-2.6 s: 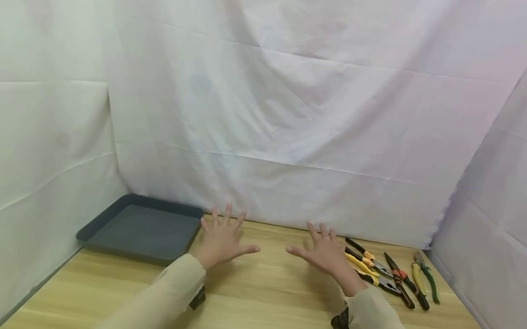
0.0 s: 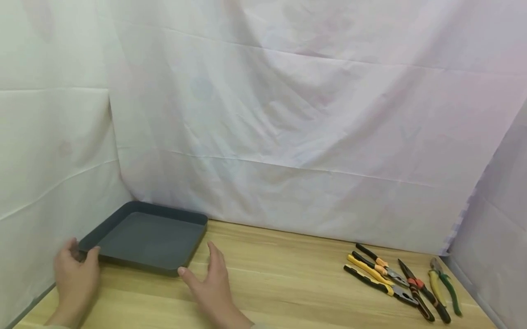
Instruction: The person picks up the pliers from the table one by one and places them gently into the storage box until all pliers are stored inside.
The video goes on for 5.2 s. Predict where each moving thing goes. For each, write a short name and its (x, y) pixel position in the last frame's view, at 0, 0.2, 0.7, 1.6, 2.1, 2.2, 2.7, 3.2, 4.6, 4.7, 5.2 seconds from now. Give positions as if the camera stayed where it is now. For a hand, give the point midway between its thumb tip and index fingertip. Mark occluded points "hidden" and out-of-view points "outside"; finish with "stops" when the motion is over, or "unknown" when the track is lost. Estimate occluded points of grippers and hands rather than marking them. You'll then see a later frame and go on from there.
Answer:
dark gray storage tray: (144, 238) (144, 238) (146, 238) (153, 240) (161, 241) (162, 241) (171, 241) (186, 242) (237, 246) (242, 246) (264, 248)
left hand: (76, 244) (74, 244) (80, 245) (93, 243) (108, 242) (109, 243) (121, 245) (138, 247) (198, 248) (202, 248) (226, 250)
right hand: (195, 256) (190, 254) (182, 252) (191, 253) (199, 254) (201, 254) (212, 255) (227, 255) (280, 259) (284, 260) (304, 264)

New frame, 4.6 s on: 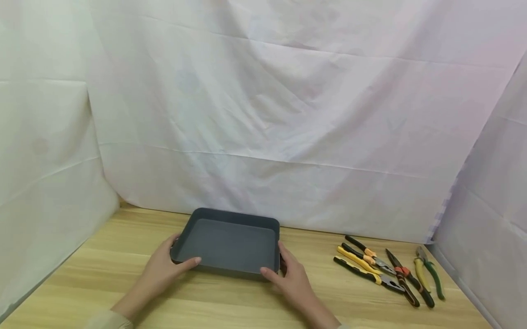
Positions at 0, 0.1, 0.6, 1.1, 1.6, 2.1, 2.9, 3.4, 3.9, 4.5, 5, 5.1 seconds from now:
dark gray storage tray: (228, 243) (233, 243) (255, 244) (268, 245) (274, 245) stops
left hand: (188, 246) (193, 246) (217, 247) (230, 247) (240, 244) (240, 247) unknown
right hand: (272, 254) (276, 254) (295, 257) (307, 258) (315, 257) (315, 256) (316, 256) (325, 256) (343, 255) (349, 260) stops

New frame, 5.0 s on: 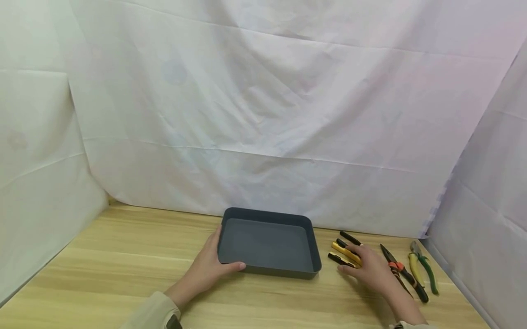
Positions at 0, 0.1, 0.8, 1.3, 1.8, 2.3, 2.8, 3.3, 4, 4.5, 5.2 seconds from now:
yellow and black pliers: (350, 259) (350, 259) (350, 259) (350, 259) (339, 253) (338, 253) (336, 249) (336, 246) (339, 239) (334, 235) (295, 210)
right hand: (343, 260) (343, 259) (340, 256) (337, 257) (338, 258) (339, 257) (338, 255) (340, 251) (348, 242) (346, 240) (330, 223)

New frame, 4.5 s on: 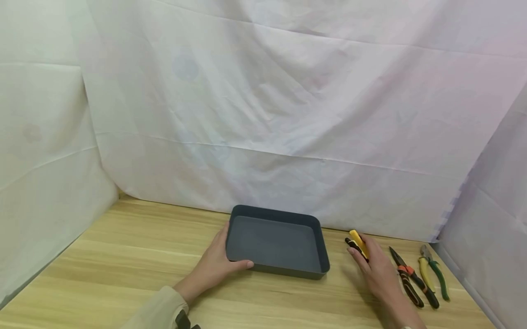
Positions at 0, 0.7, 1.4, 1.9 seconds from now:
yellow and black pliers: (360, 246) (349, 230) (321, 200) (300, 203)
right hand: (355, 242) (340, 225) (311, 196) (289, 201)

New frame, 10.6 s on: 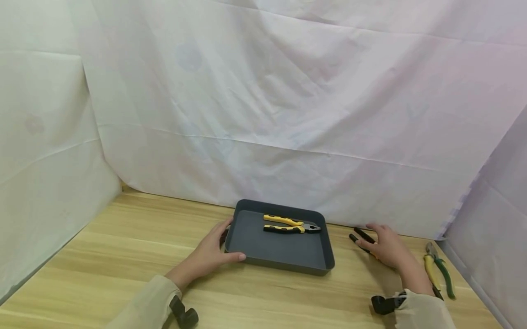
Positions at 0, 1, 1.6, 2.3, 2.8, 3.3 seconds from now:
black and light orange pliers: (366, 242) (368, 241) (368, 242) (366, 233) (362, 226) (353, 222)
right hand: (364, 235) (366, 241) (367, 241) (361, 230) (356, 223) (346, 220)

